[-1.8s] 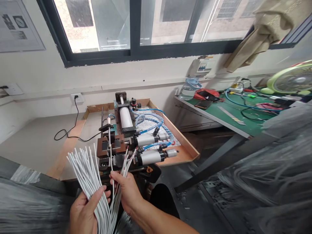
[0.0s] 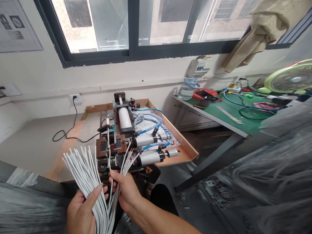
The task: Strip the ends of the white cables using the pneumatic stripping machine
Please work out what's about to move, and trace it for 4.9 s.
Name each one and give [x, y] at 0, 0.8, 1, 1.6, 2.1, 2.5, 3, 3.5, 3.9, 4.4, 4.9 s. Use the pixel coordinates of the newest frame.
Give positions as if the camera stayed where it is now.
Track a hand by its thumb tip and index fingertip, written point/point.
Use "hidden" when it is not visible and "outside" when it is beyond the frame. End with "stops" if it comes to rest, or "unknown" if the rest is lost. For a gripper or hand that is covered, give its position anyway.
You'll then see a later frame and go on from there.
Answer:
left hand: [101, 185]/[99, 181] [103, 188]/[101, 183] [104, 189]/[101, 181] [103, 188]/[100, 185] [101, 188]/[100, 184] [103, 186]/[100, 182] [102, 188]/[101, 186] [104, 188]/[102, 182] [101, 188]/[100, 187] [102, 189]/[100, 184] [102, 187]/[100, 184]
right hand: [112, 171]/[113, 177] [112, 174]/[110, 178] [107, 180]/[107, 184] [113, 178]/[113, 184] [112, 178]/[110, 184] [111, 173]/[111, 177] [112, 178]/[112, 184] [106, 180]/[107, 182] [114, 179]/[112, 184] [110, 179]/[108, 182] [113, 175]/[114, 180]

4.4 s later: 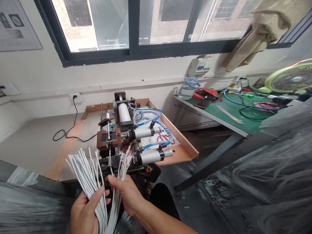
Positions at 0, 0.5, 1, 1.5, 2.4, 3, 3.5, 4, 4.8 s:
bundle of white cables: [93, 189] [91, 187] [83, 193] [83, 210] [86, 211] [85, 202] [80, 192] [78, 187] [86, 189]
bunch of stripped white cables: [120, 181] [122, 180] [122, 183] [117, 220] [113, 223] [124, 208] [123, 187] [122, 176] [124, 185]
left hand: [103, 188]/[100, 184] [102, 186]/[100, 183] [99, 186]/[97, 183] [98, 201]/[97, 194] [100, 204]/[99, 207] [99, 193]/[96, 193] [94, 183]/[90, 183] [92, 180]/[87, 180] [97, 182]/[95, 180]
right hand: [110, 178]/[108, 181] [113, 174]/[114, 180] [113, 177]/[109, 183] [110, 227]/outside [109, 222]/[97, 232] [111, 208]/[112, 208] [115, 183]/[115, 186] [115, 168]/[115, 177] [115, 178]/[114, 186]

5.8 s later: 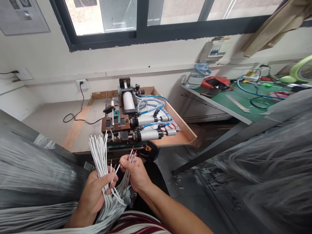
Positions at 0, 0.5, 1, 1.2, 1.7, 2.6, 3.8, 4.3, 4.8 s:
bundle of white cables: [103, 175] [99, 173] [100, 170] [98, 171] [100, 171] [99, 173] [102, 173] [101, 172] [100, 176]
bunch of stripped white cables: [128, 175] [122, 184] [122, 180] [121, 180] [121, 180] [122, 184] [116, 192] stops
left hand: [114, 173]/[113, 171] [109, 166]/[109, 166] [110, 166]/[110, 164] [108, 165]/[107, 164] [109, 167]/[109, 167] [110, 167]/[110, 166] [112, 167]/[111, 163] [111, 166]/[110, 163] [111, 173]/[111, 168]
right hand: [125, 157]/[126, 162] [112, 180]/[111, 181] [117, 173]/[114, 179] [117, 172]/[113, 180] [115, 173]/[111, 182] [115, 180]/[111, 186] [165, 135]/[164, 137] [159, 119]/[158, 118] unknown

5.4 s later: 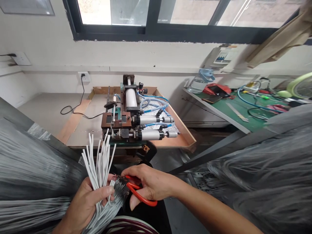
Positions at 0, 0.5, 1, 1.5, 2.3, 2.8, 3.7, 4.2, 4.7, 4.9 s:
bundle of white cables: [100, 187] [101, 188] [93, 179] [80, 172] [98, 161] [95, 157] [97, 153] stops
bunch of stripped white cables: hidden hidden hidden hidden hidden [115, 146] [124, 149] stops
red-handled scissors: [136, 189] [138, 187] [157, 159] hidden hidden hidden hidden hidden hidden hidden
left hand: [113, 186]/[114, 180] [114, 188]/[115, 181] [107, 175]/[106, 172] [89, 163]/[90, 163] [106, 162]/[106, 161] [104, 157]/[103, 156] [106, 153]/[104, 152] [106, 152]/[104, 153] [108, 151]/[107, 150] [107, 150]/[106, 149]
right hand: [133, 207]/[125, 184] [129, 196]/[128, 185] [149, 158]/[154, 160] [155, 135]/[148, 139] [105, 154]/[102, 157] [115, 140]/[113, 144] [114, 143]/[111, 148] [118, 145]/[115, 149] [113, 145]/[111, 151] [112, 149]/[110, 153]

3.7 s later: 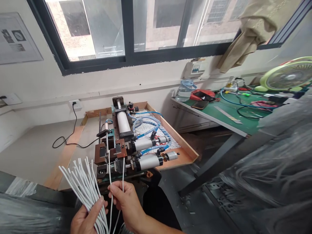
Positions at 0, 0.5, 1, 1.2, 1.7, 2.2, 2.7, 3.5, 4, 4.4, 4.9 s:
bunch of stripped white cables: [122, 190] [124, 191] [123, 192] [122, 194] [124, 182] [122, 186] [121, 188] [122, 186] [122, 187] [122, 185] [121, 188]
left hand: [103, 199]/[101, 197] [103, 198]/[101, 197] [104, 197]/[104, 194] [103, 196]/[103, 192] [102, 193]/[102, 192] [104, 195]/[104, 191] [101, 194]/[100, 192] [100, 191]/[99, 190] [102, 193]/[103, 191] [101, 193]/[101, 189] [102, 195]/[104, 191]
right hand: [110, 185]/[108, 191] [115, 186]/[113, 191] [109, 190]/[108, 196] [108, 196]/[107, 200] [111, 177]/[110, 181] [108, 185]/[108, 189] [109, 183]/[107, 190] [113, 179]/[112, 183] [111, 181]/[109, 186] [111, 177]/[110, 182] [109, 183]/[108, 189]

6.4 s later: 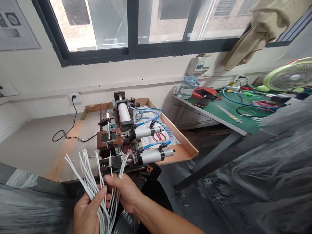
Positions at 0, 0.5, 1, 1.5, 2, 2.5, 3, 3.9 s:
bunch of stripped white cables: [119, 180] [123, 178] [119, 182] [122, 178] [118, 182] [124, 182] [121, 193] [118, 189]
left hand: [105, 189]/[104, 186] [102, 187]/[102, 185] [105, 188]/[105, 186] [102, 188]/[104, 185] [103, 190]/[100, 187] [102, 189]/[99, 185] [97, 186]/[99, 183] [99, 186]/[100, 182]
right hand: [108, 178]/[105, 183] [113, 173]/[112, 179] [107, 181]/[106, 185] [112, 172]/[111, 177] [107, 182]/[107, 186] [115, 176]/[112, 181] [108, 192]/[106, 195] [106, 193]/[104, 193]

